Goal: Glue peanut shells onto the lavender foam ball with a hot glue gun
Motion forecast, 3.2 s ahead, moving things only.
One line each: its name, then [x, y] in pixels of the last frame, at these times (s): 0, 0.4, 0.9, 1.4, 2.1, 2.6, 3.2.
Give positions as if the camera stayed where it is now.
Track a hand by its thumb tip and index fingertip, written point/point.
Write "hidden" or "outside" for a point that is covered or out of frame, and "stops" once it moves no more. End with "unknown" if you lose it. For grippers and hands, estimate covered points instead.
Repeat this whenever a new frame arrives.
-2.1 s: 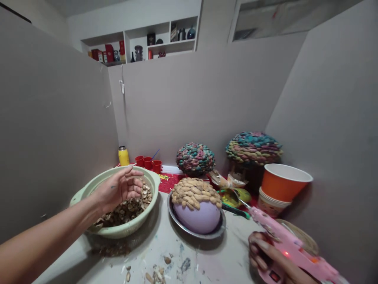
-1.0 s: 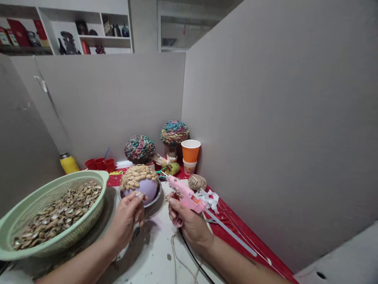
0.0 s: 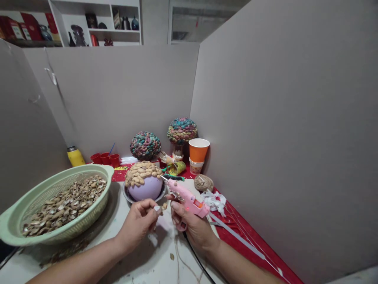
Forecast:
pink hot glue gun: [187, 200] [177, 216] [183, 213] [190, 200] [181, 214] [179, 218] [179, 214]
peanut shell piece: [164, 207] [161, 215] [165, 214] [77, 171] hidden hidden hidden
left hand: [162, 206]/[158, 217] [161, 218]/[157, 228] [160, 216]/[157, 232] [73, 175]/[73, 185] [153, 243]/[159, 224] [150, 222]/[154, 224] [149, 223]/[151, 222]
right hand: [173, 203]/[165, 201] [162, 222]/[165, 223] [169, 211]/[176, 217] [171, 203]/[180, 216] [163, 218]/[163, 232] [165, 226]/[160, 234] [166, 222]/[154, 218]

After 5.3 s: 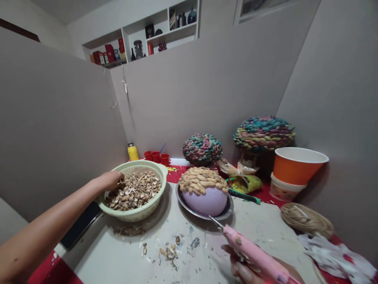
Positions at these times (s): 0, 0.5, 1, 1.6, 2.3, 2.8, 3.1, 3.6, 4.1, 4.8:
pink hot glue gun: hidden hidden hidden [267, 254] [288, 256] [163, 158] [166, 161] [150, 168] [173, 181] [230, 214]
peanut shell piece: hidden hidden [141, 178] [228, 233] [192, 203] [204, 249] [200, 248] [197, 252] hidden hidden
left hand: [124, 184]/[125, 180] [124, 179]/[124, 178] [148, 183]/[146, 175] [235, 235]/[215, 220] [199, 208]/[186, 205] [204, 255]/[201, 247] [198, 250]/[199, 244] [195, 254]/[201, 249] [196, 265]/[202, 256] [205, 252]/[201, 247]

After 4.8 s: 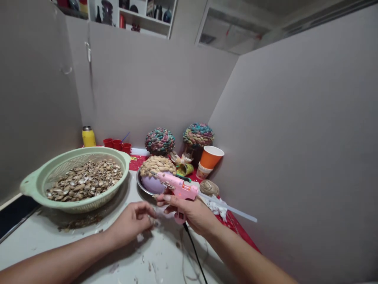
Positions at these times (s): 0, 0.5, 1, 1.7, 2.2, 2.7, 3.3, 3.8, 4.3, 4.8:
pink hot glue gun: [180, 189] [187, 197] [212, 204] [216, 212] [212, 213] [208, 218] [201, 202] [198, 198] [200, 197] [196, 201]
peanut shell piece: hidden [155, 206] [155, 206] [168, 212] [181, 216] [191, 220] [184, 206] [172, 195] [180, 199] [183, 203]
left hand: [159, 221]/[156, 219] [152, 198]/[148, 201] [106, 171]/[102, 177] [156, 208]/[154, 212] [186, 220]/[177, 217] [194, 227]/[182, 219] [182, 209]/[182, 205] [175, 202]/[169, 195] [179, 201]/[173, 196] [181, 206]/[177, 200]
right hand: [163, 196]/[158, 197] [173, 204]/[167, 202] [196, 206]/[192, 203] [201, 212]/[192, 212] [197, 214]/[188, 214] [195, 217]/[192, 228] [189, 202]/[190, 215] [184, 196]/[182, 204] [186, 196]/[185, 202] [182, 200]/[179, 202]

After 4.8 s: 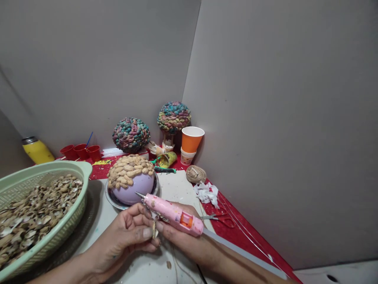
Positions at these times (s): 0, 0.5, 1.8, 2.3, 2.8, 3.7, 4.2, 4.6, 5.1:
pink hot glue gun: [174, 215] [172, 217] [196, 219] [188, 231] [185, 231] [183, 226] stops
peanut shell piece: [154, 230] [155, 231] [135, 204] [138, 209] [139, 209] [140, 209] [140, 207] [139, 206] [137, 203]
left hand: [155, 231]/[152, 219] [155, 230]/[159, 210] [135, 205]/[127, 201] [137, 209]/[128, 202] [139, 209]/[127, 203] [139, 210]/[128, 204] [137, 209]/[127, 203] [136, 207]/[126, 201] [135, 206]/[124, 200]
right hand: [153, 223]/[152, 223] [151, 224]/[153, 225] [191, 238]/[182, 236] [175, 252]/[179, 242] [171, 252]/[178, 241] [169, 242]/[183, 238] [170, 241]/[183, 237] [170, 240]/[183, 236] [169, 238]/[183, 234]

